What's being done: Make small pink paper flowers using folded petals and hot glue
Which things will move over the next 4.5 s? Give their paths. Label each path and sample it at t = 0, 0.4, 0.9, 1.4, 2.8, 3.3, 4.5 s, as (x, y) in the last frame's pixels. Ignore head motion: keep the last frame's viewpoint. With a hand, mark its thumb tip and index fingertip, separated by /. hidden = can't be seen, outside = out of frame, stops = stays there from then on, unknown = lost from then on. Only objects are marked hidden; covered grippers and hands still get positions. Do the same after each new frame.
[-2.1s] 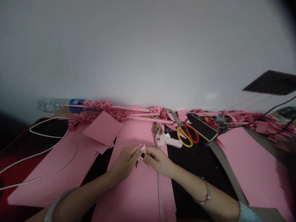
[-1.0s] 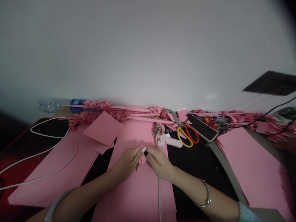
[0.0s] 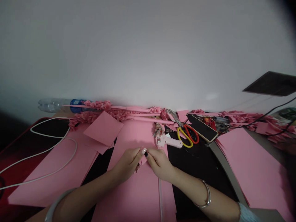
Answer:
small folded pink paper flower: (143, 158) (145, 152) (145, 150) (146, 148) (143, 144) (145, 146) (143, 149)
left hand: (145, 147)/(140, 164) (147, 158)/(143, 161) (143, 155)/(138, 160) (144, 151)/(141, 150) (141, 147)/(140, 138) (139, 145)/(140, 150) (143, 148)/(143, 150)
right hand: (146, 153)/(150, 162) (148, 151)/(154, 160) (148, 148)/(153, 157) (149, 147)/(152, 157) (147, 149)/(151, 155) (148, 144)/(146, 153) (147, 148)/(150, 157)

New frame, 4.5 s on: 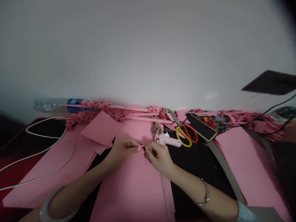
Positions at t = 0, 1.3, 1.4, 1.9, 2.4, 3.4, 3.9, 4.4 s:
left hand: (142, 148)/(141, 149) (143, 148)/(143, 145) (143, 147)/(144, 144) (145, 149)/(147, 143) unknown
right hand: (146, 148)/(148, 156) (147, 149)/(150, 155) (147, 148)/(150, 154) (148, 147)/(150, 154) (148, 149)/(151, 155) (148, 147)/(149, 153) (148, 147)/(148, 152) (149, 148)/(150, 149)

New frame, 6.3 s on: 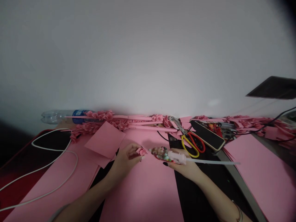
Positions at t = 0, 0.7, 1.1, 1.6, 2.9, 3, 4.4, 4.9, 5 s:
left hand: (144, 157)/(141, 152) (144, 161)/(144, 155) (145, 162)/(145, 157) (145, 162)/(145, 157) (145, 161)/(146, 157) (145, 162)/(145, 157) (144, 161)/(144, 157) (145, 159)/(144, 155) (144, 158)/(143, 155)
right hand: (166, 161)/(168, 161) (164, 163)/(167, 164) (164, 162)/(169, 165) (165, 162)/(173, 165) stops

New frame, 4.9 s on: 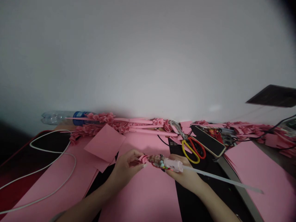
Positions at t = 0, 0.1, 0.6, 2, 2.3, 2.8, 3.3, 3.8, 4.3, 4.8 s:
small folded pink paper flower: (143, 159) (142, 158) (141, 155) (152, 174) (152, 176) (152, 175) (152, 177) (152, 180) (151, 177) (151, 177)
pale pink hot glue gun with glue stick: (166, 163) (166, 163) (172, 156) (165, 154) stops
left hand: (145, 164)/(144, 160) (144, 163)/(143, 160) (146, 160)/(141, 156) (154, 184)/(150, 174) (155, 187)/(151, 176) (154, 186)/(153, 179) (154, 187)/(154, 181) (154, 187)/(156, 184) (154, 184)/(153, 180) (153, 185)/(153, 178)
right hand: (167, 166)/(174, 171) (167, 166)/(174, 171) (170, 160)/(174, 164) (164, 183)/(157, 173) (162, 180)/(158, 176) (161, 178)/(159, 178) (158, 181)/(159, 180) (158, 183)/(158, 182) (157, 178)/(159, 178) (157, 179)/(159, 179)

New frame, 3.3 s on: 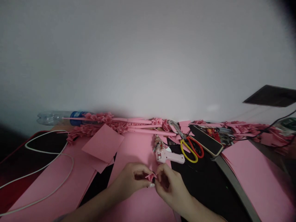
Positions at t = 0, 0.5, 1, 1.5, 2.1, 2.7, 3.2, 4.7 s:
left hand: (153, 187)/(153, 181) (153, 187)/(154, 183) (153, 184)/(152, 180) (152, 185)/(152, 178) (152, 184)/(152, 179) (152, 183)/(152, 178) (151, 183)/(151, 178) (155, 181)/(150, 171)
right hand: (157, 181)/(157, 180) (157, 182)/(157, 181) (156, 178)/(158, 178) (156, 178)/(158, 179) (157, 177)/(159, 178) (156, 177)/(157, 178) (156, 177)/(157, 177) (159, 173)/(160, 179)

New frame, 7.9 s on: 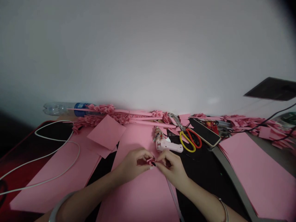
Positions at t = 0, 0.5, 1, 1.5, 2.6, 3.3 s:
left hand: (151, 166)/(153, 162) (151, 164)/(151, 164) (150, 164)/(151, 164) (152, 163)/(152, 160) (152, 161)/(152, 159) (151, 160)/(152, 159)
right hand: (155, 161)/(158, 165) (154, 158)/(162, 163) (152, 160)/(162, 164) (159, 152)/(163, 158) (160, 158)/(166, 162) (161, 155)/(162, 151)

